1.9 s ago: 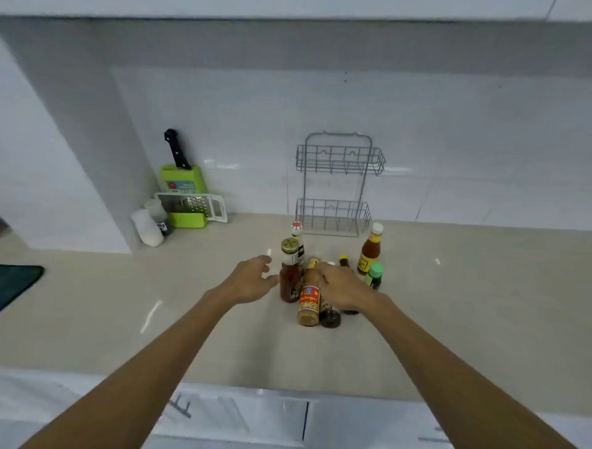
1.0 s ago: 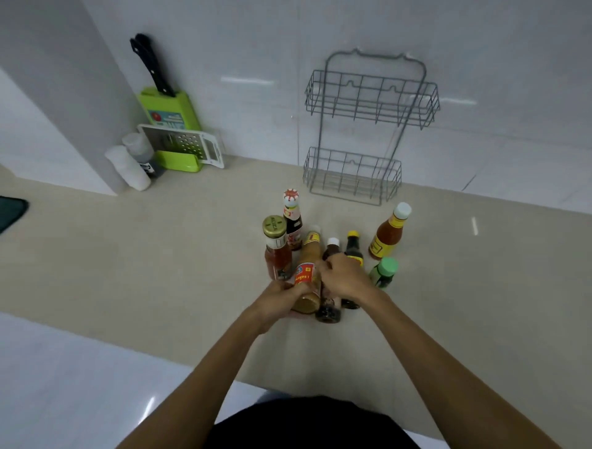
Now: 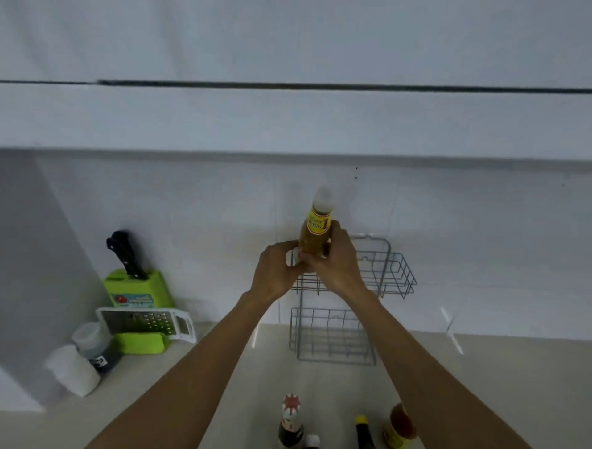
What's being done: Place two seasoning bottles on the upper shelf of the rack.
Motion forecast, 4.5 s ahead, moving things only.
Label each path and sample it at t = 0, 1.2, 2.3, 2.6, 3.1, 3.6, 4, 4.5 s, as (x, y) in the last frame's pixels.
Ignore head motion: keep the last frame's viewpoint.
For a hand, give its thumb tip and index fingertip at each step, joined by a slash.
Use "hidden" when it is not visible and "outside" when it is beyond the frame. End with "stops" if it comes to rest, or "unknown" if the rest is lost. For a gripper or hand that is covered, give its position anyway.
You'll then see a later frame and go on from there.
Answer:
dark sauce bottle with white cap: (313, 443) (313, 443) outside (356, 349) (339, 281) (336, 257) (336, 230) (331, 241)
left hand: (313, 262)/(303, 243) (330, 375)/(327, 339) outside outside/(389, 447) (365, 358)/(343, 319) (347, 302)/(340, 278) (338, 268)/(326, 245) (306, 259)/(308, 255)
right hand: (298, 257)/(318, 232) (345, 396)/(348, 374) outside (357, 411)/(375, 391) (330, 306)/(348, 289) (324, 255)/(340, 250) (326, 235)/(338, 220) (325, 248)/(335, 231)

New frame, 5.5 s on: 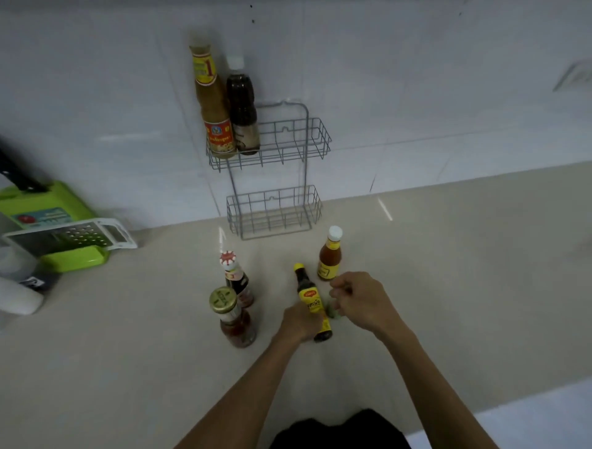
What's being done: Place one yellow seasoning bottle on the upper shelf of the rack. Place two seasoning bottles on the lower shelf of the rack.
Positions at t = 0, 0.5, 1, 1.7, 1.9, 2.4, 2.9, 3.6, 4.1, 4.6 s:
Maggi bottle with yellow cap and label: (312, 302) (304, 317) (287, 175) (270, 117) (269, 116) (267, 111) (265, 104) stops
red sauce bottle with gold lid: (233, 318) (233, 318) (233, 318) (233, 318) (233, 318) (233, 318) (233, 318) (242, 317) (270, 317) (257, 267)
left hand: (320, 314)/(313, 324) (321, 337)/(315, 335) (295, 205)/(289, 177) (246, 139)/(257, 142) (245, 145)/(256, 148) (245, 142)/(255, 147) (214, 231)/(218, 220) (269, 324)/(258, 316) (280, 345)/(289, 320) (278, 283)/(275, 268)
right hand: (337, 292)/(328, 291) (324, 324)/(323, 343) (276, 188)/(283, 178) (261, 123)/(271, 119) (258, 132)/(271, 119) (264, 129)/(273, 122) (249, 243)/(247, 229) (214, 314)/(233, 296) (241, 263)/(269, 266) (229, 211)/(253, 214)

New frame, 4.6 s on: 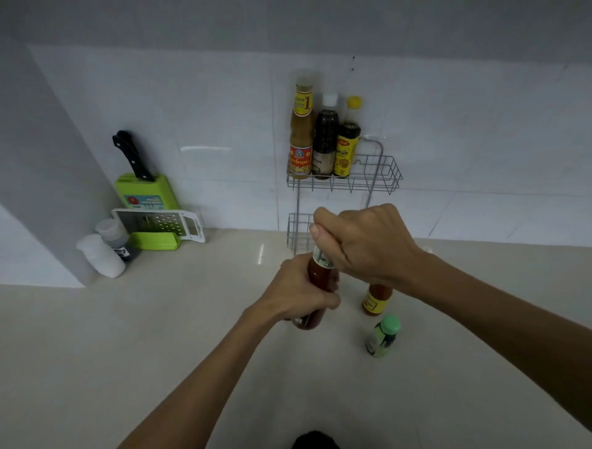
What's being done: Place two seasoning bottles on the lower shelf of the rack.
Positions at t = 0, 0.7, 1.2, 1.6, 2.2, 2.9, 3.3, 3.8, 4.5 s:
red sauce bottle with gold lid: (318, 280) (313, 211) (309, 214) (304, 218) (299, 214) stops
dark bottle with red-and-white cap: (287, 288) (287, 288) (287, 288) (287, 288) (287, 288) (286, 296) (287, 276) (292, 280) (313, 245)
left hand: (336, 299)/(335, 284) (318, 244)/(308, 211) (276, 233)/(288, 204) (284, 229)/(294, 217) (288, 223)/(293, 209) (303, 309)/(301, 295) (305, 292)/(303, 283) (316, 297)/(312, 287) (321, 286)/(319, 253)
right hand: (314, 222)/(330, 230) (303, 171)/(326, 160) (294, 214)/(305, 206) (293, 221)/(300, 211) (296, 216)/(305, 208) (279, 267)/(293, 273) (303, 213)/(324, 226) (306, 213)/(336, 236) (305, 214)/(326, 215)

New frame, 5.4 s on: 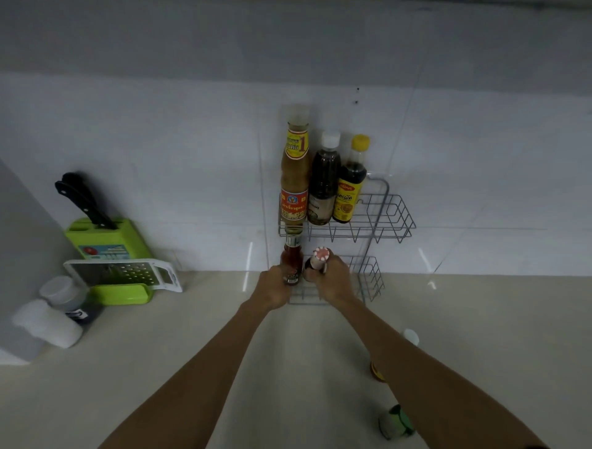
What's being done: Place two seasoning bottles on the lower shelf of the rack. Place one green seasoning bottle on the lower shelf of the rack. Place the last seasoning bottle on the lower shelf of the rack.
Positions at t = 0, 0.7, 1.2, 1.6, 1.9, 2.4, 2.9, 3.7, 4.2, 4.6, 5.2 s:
small bottle with green cap and label: (396, 422) (396, 422) (396, 422) (395, 424) (375, 379) (333, 436) (329, 375) (352, 308) (344, 279) (334, 264) (330, 261)
left hand: (284, 286)/(294, 277) (290, 286)/(296, 278) (335, 350)/(336, 324) (367, 440)/(366, 395) (402, 427)/(379, 397) outside (364, 426)/(368, 404) (368, 357)/(356, 321) (324, 314)/(326, 289) (313, 285)/(318, 277) (309, 286)/(315, 277)
right hand: (307, 275)/(313, 264) (312, 265)/(327, 251) (364, 329)/(361, 321) (396, 415)/(411, 401) (396, 361)/(403, 374) (339, 362)/(375, 402) (330, 313)/(357, 327) (359, 256)/(375, 276) (335, 280)/(344, 269) (328, 266)/(335, 259) (323, 263)/(338, 251)

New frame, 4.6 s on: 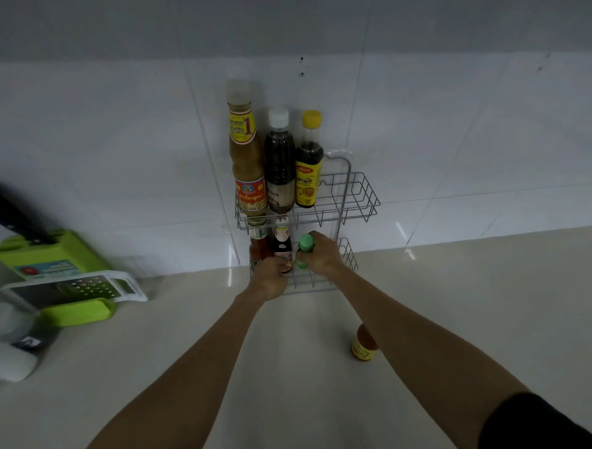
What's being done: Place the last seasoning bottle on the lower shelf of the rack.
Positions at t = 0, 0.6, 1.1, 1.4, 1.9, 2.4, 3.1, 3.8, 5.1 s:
orange chili sauce bottle with yellow label: (366, 341) (366, 341) (370, 338) (353, 349) (332, 328) (332, 309) (329, 308) (327, 262) (319, 244)
left hand: (284, 276)/(290, 266) (281, 277)/(287, 266) (308, 312)/(310, 291) (383, 401)/(364, 343) (359, 387)/(351, 342) (369, 364)/(354, 318) (356, 347)/(340, 318) (340, 292)/(320, 264) (292, 274)/(290, 260)
right hand: (298, 255)/(305, 246) (294, 251)/(308, 237) (370, 326)/(383, 313) (359, 324)/(374, 322) (364, 280)/(364, 269) (347, 248)/(376, 279) (323, 261)/(337, 282) (319, 241)/(341, 246) (314, 232)/(325, 234)

